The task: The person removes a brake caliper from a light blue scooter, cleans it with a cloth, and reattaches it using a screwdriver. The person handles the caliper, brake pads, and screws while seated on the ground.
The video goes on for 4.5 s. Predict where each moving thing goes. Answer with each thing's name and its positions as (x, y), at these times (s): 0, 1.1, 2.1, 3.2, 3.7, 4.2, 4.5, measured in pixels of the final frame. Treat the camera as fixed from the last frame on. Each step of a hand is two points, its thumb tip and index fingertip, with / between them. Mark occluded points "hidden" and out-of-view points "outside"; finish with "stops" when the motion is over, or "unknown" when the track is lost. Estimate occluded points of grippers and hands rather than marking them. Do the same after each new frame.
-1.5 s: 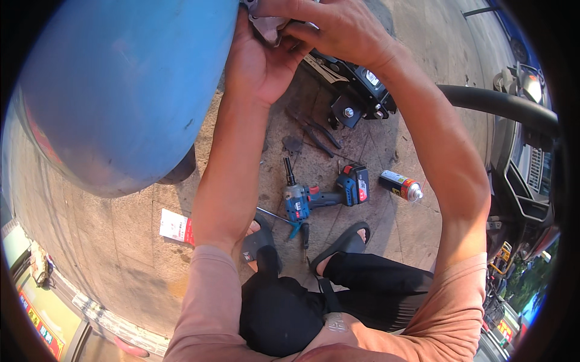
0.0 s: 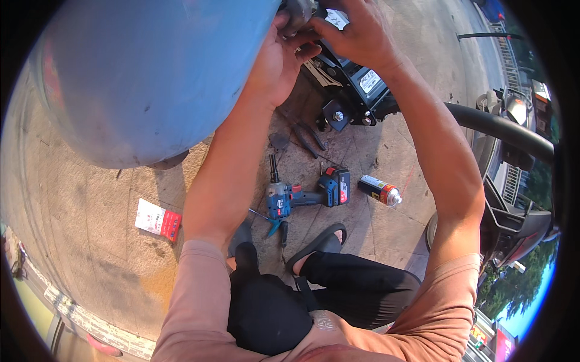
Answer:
silver metal brake caliper: (297, 14) (289, 12) (281, 22) (288, 30) (284, 33) stops
left hand: (280, 17)/(299, 13) (264, 18)/(288, 10) (257, 27)/(272, 12) (262, 21)/(278, 6) (259, 16)/(275, 1) stops
right hand: (317, 18)/outside (310, 17)/outside (304, 14)/(304, 6) (308, 4)/outside (302, 1)/outside (295, 2)/outside (295, 7)/(295, 0)

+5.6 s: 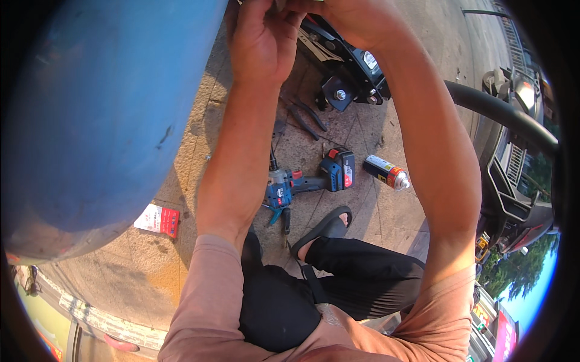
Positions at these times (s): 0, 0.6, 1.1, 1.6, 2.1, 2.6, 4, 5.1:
silver metal brake caliper: hidden hidden hidden outside (253, 2) hidden outside outside
right hand: outside outside outside outside (311, 31)/(312, 27) (232, 149)/(227, 142) (321, 144)/(323, 138) outside

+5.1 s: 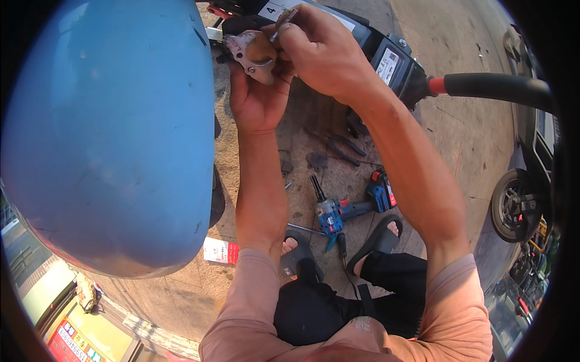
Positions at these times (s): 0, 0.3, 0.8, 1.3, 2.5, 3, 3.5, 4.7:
silver metal brake caliper: (249, 54) (249, 54) (249, 58) (251, 56) (246, 62) (245, 61) (239, 60) (248, 56)
metal caliper screw pin: (282, 25) (285, 27) (282, 31) (295, 29) (279, 40) (263, 49) (244, 60) hidden
left hand: (212, 71)/(248, 32) (224, 72)/(249, 30) (212, 75)/(247, 33) (213, 70)/(238, 33) (214, 66)/(237, 38) (213, 68)/(235, 42) (211, 71)/(233, 40) (221, 63)/(235, 42)
right hand: (283, 31)/(275, 30) (284, 30)/(282, 32) (284, 33)/(283, 27) (300, 33)/(301, 29) (282, 43)/(279, 35) (279, 43)/(280, 25) (263, 67)/(251, 49) (252, 57)/(260, 53)

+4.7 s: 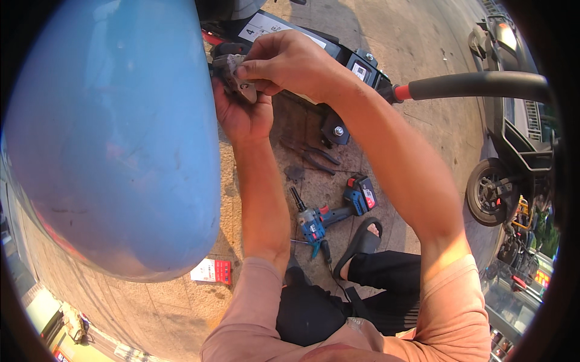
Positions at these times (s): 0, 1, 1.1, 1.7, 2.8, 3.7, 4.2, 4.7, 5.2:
silver metal brake caliper: (234, 75) (227, 71) (227, 74) (222, 75) (232, 81) (245, 63) (242, 62) (245, 65) (242, 68)
teal T-handle screwdriver: (315, 249) (315, 249) (315, 249) (315, 249) (322, 259) (276, 62) (272, 51) (274, 55) (271, 57)
left hand: (208, 82)/(221, 62) (203, 83)/(220, 64) (202, 83)/(220, 63) (203, 85)/(215, 58) (201, 85)/(233, 61) (226, 74)/(233, 51) (236, 76)/(225, 52) (233, 75)/(230, 54) (234, 76)/(231, 55)
right hand: (239, 76)/(245, 73) (236, 64)/(239, 70) (235, 63)/(238, 70) (248, 58)/(247, 58) (319, 259)/(322, 251) (252, 66)/(256, 57) (253, 62)/(257, 58) (255, 58)/(256, 56) (255, 58)/(260, 54)

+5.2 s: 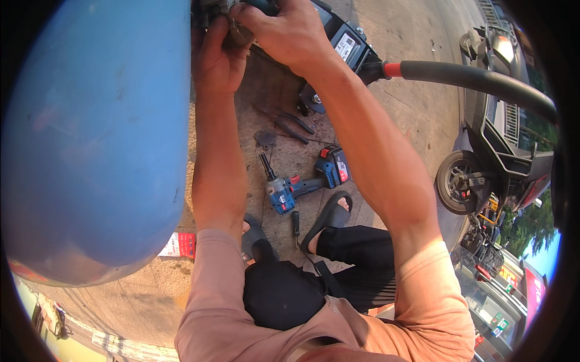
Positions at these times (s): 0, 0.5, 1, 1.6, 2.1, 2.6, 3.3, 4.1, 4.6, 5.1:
silver metal brake caliper: (225, 18) (219, 13) (222, 20) (219, 20) (219, 22) (218, 22) (227, 25) (218, 28) (213, 29) (212, 30)
teal T-handle screwdriver: (263, 6) outside outside outside outside outside outside outside outside outside
left hand: (213, 27)/(214, 6) (200, 30)/(213, 3) (207, 37)/(204, 9) (206, 39)/(201, 10) (205, 39)/(203, 12) (197, 42)/(208, 13) (195, 41)/(223, 10) (192, 44)/(216, 16) (192, 42)/(212, 17) (186, 41)/(212, 14)
right hand: (244, 6)/(249, 4) (233, 16)/(242, 11) (236, 26)/(237, 18) (235, 29)/(235, 24) (234, 34)/(237, 23) (232, 33)/(233, 24) (253, 6)/(249, 8) (233, 24)/(240, 14) (219, 39)/(233, 17) (220, 37)/(233, 19)

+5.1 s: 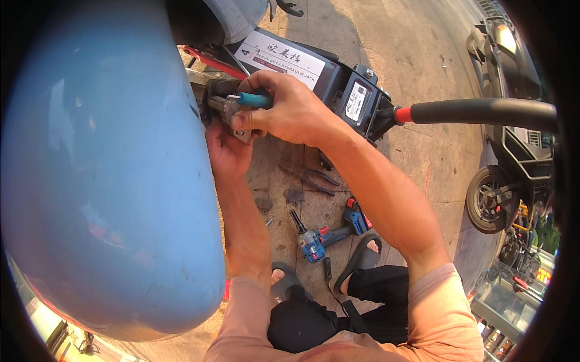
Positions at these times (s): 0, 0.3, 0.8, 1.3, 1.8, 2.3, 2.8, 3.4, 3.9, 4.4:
silver metal brake caliper: (228, 112) (231, 108) (228, 109) (233, 108) (237, 107) stops
teal T-handle screwdriver: (255, 100) (261, 97) (257, 97) (264, 89) (364, 111) (374, 157) (382, 153) (364, 160) (322, 197) (366, 113)
left hand: (207, 124)/(225, 94) (209, 120)/(224, 92) (205, 119)/(222, 93) (213, 120)/(234, 96) (228, 119)/(224, 92) (227, 120)/(221, 93) (229, 120)/(219, 89) (230, 115)/(213, 88) (221, 111)/(221, 89) (226, 113)/(211, 89)
right hand: (236, 125)/(245, 98) (238, 122)/(243, 95) (232, 122)/(240, 96) (235, 116)/(242, 94) (331, 109)/(319, 89) (349, 162)/(325, 140) (352, 154)/(328, 136) (347, 158)/(325, 134) (344, 170)/(318, 142) (339, 108)/(330, 60)

